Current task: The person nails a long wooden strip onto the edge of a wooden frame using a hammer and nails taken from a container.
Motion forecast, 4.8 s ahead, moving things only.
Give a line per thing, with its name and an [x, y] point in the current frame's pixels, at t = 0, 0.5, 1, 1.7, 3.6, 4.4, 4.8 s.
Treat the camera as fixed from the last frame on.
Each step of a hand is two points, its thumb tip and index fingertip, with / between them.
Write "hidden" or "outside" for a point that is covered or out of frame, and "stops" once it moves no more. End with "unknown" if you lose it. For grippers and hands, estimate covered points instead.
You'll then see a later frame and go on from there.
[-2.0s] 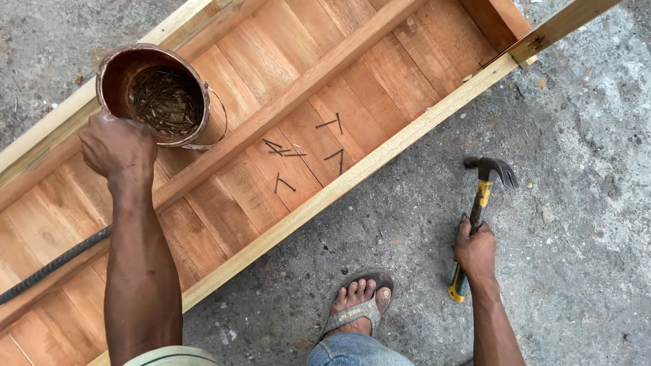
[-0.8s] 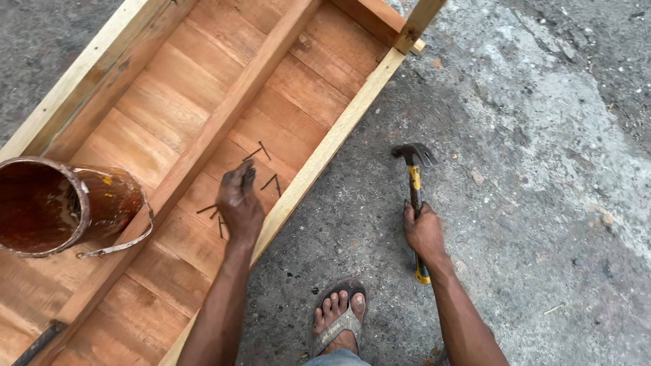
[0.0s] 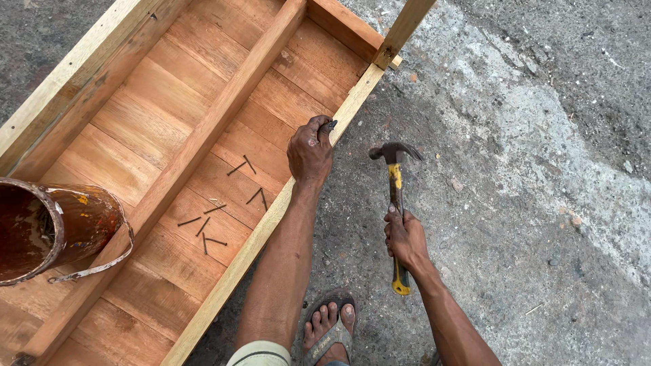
claw hammer with yellow and black handle: [397, 193] [374, 159] [379, 151] [364, 97] hidden [382, 190] [354, 190]
long pale wooden strip: [189, 338] [189, 338] [189, 338] [177, 361] outside [215, 329] [216, 327]
left hand: [326, 125]/[327, 121] [329, 129]/[331, 124] [330, 133]/[330, 126] [322, 162]/[312, 154] [325, 163]/[327, 167] [331, 165]/[316, 157] [328, 162]/[315, 157]
right hand: [395, 211]/[389, 224] [372, 188]/[372, 200] [379, 180]/[380, 194] [371, 127]/[376, 135] [346, 207]/[341, 205] [376, 202]/[365, 208] [344, 202]/[336, 212]

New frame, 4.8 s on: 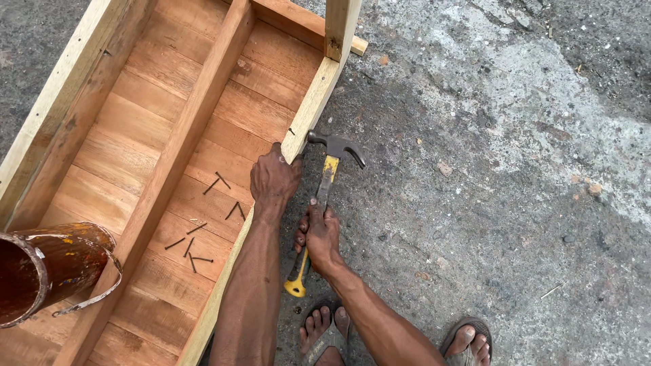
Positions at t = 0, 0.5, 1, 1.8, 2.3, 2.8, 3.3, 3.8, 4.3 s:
claw hammer with yellow and black handle: [324, 186] [350, 149] [337, 157] [415, 153] [323, 182] [332, 152] [386, 188] [334, 222] [299, 242]
long pale wooden strip: [199, 340] outside stops
dark metal nail: [211, 186] [211, 186] [211, 186] [211, 186] [211, 186] [211, 186] [202, 200] [231, 223] [249, 219]
left hand: [294, 161]/[283, 157] [296, 164]/[287, 159] [296, 163]/[289, 157] [296, 161]/[288, 159] [298, 163]/[287, 160] [295, 165]/[283, 160] [192, 201]/[197, 197] [232, 224]/[230, 216] [246, 221]/[246, 216]
right hand: [315, 199]/[309, 211] [342, 178]/[348, 178] [333, 183]/[345, 186] [354, 172]/[345, 195] [331, 202]/[339, 201] [328, 173]/[337, 183] [384, 207]/[387, 218] [339, 236]/[343, 251] [308, 263]/[317, 275]

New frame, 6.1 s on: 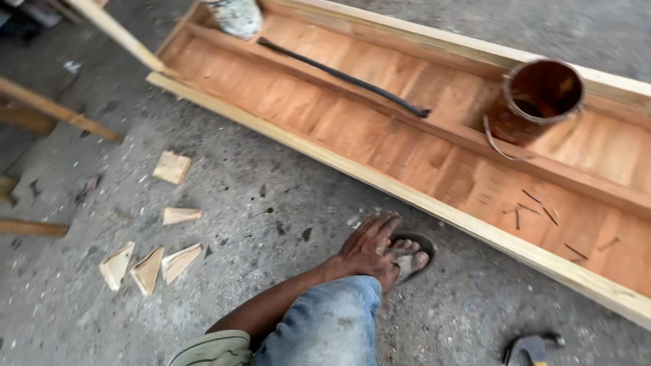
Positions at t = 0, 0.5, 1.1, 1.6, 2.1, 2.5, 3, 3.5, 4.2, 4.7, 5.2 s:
claw hammer with yellow and black handle: [537, 359] [537, 359] [537, 359] [537, 359] [537, 359] outside [562, 364] [546, 320] outside outside outside
long pale wooden strip: [392, 188] [351, 172] [338, 173] [358, 184] [347, 168] [334, 169] [369, 173] [365, 173] [358, 174] stops
left hand: [396, 247]/[400, 213] [242, 116]/[237, 143] [271, 117]/[253, 129] [300, 103]/[280, 90] [394, 198]/[408, 184] [394, 203]/[400, 187] [556, 280]/[553, 261] [554, 277]/[549, 259] [571, 283]/[565, 267] [573, 287]/[571, 266] [566, 285]/[560, 266]

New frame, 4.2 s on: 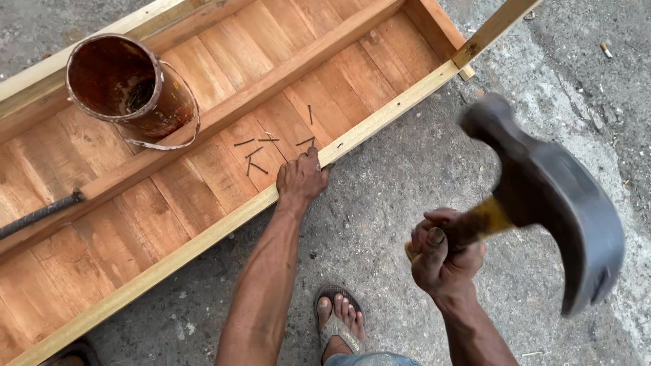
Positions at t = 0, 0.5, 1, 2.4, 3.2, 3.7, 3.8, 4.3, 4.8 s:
claw hammer with yellow and black handle: [470, 226] [467, 226] [421, 238] [408, 247] [401, 251] [381, 232] [354, 218] [303, 227] [315, 230]
dark metal nail: [304, 141] [304, 141] [304, 141] [304, 141] [303, 144] [189, 243] [217, 233] [238, 217] [252, 210]
left hand: [325, 173]/[313, 166] [329, 173]/[314, 161] [325, 176]/[311, 169] [298, 115]/[300, 116] [300, 140]/[297, 138] [185, 242]/[185, 239] [209, 236]/[208, 232] [226, 226]/[226, 219] [236, 222]/[235, 211]
right hand: [422, 231]/[426, 220] [408, 231]/[411, 238] [392, 240]/[384, 252] [391, 261]/[388, 274] [381, 263]/[385, 277] [364, 254]/[363, 264] [344, 249]/[341, 254] [295, 260]/[310, 268] [308, 263]/[326, 265]

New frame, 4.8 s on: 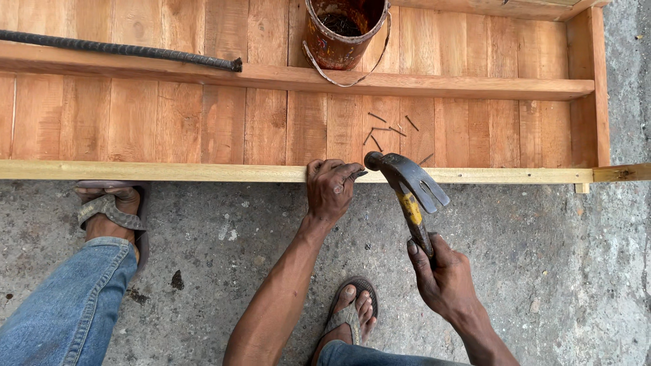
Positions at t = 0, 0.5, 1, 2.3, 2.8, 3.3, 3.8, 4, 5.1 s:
claw hammer with yellow and black handle: [417, 226] [421, 227] [412, 229] [408, 231] [403, 231] [491, 257] [462, 236] [392, 219] [429, 276]
left hand: [351, 174]/[361, 165] [348, 176]/[361, 168] [350, 173]/[360, 171] [317, 184]/[313, 170] [317, 183]/[312, 170] [335, 189]/[327, 166] [334, 184]/[325, 164] [335, 186]/[325, 163] [327, 189]/[320, 171]
right hand: [413, 249]/[424, 261] [416, 253]/[426, 266] [409, 249]/[409, 256] [418, 233]/[424, 225] [411, 242]/[412, 234] [477, 282]/[450, 252] [438, 261]/[419, 264] [405, 244]/[399, 251] [389, 265]/[393, 272]

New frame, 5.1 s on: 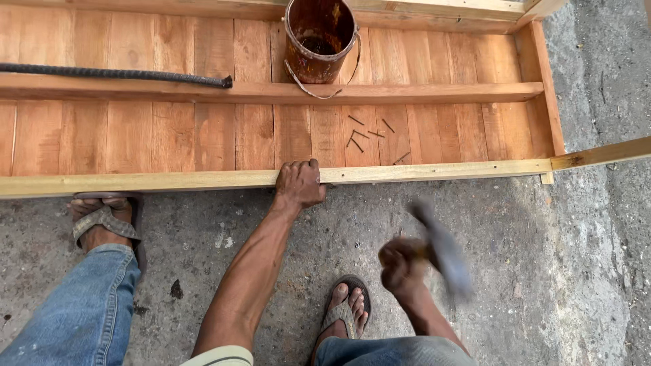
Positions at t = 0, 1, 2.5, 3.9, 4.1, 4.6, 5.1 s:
claw hammer with yellow and black handle: [419, 254] [425, 253] [357, 233] [267, 217] [282, 221] [261, 267] [280, 243]
long pale wooden strip: [198, 180] [198, 180] [198, 180] [198, 180] [198, 180] [170, 177] [186, 180]
dark metal nail: [350, 138] [335, 128] [226, 169] [234, 170] stops
left hand: [320, 189]/[312, 173] [335, 142]/[336, 136] [230, 167]/[234, 160] [240, 173]/[246, 167] [237, 186]/[237, 153] [163, 192]/[133, 176] [147, 193]/[122, 170]
right hand: [383, 247]/[386, 255] [412, 261]/[410, 274] [360, 248]/[365, 274] [264, 241]/[267, 256] [272, 245]/[272, 253] [265, 284]/[280, 276] [272, 261]/[276, 270]

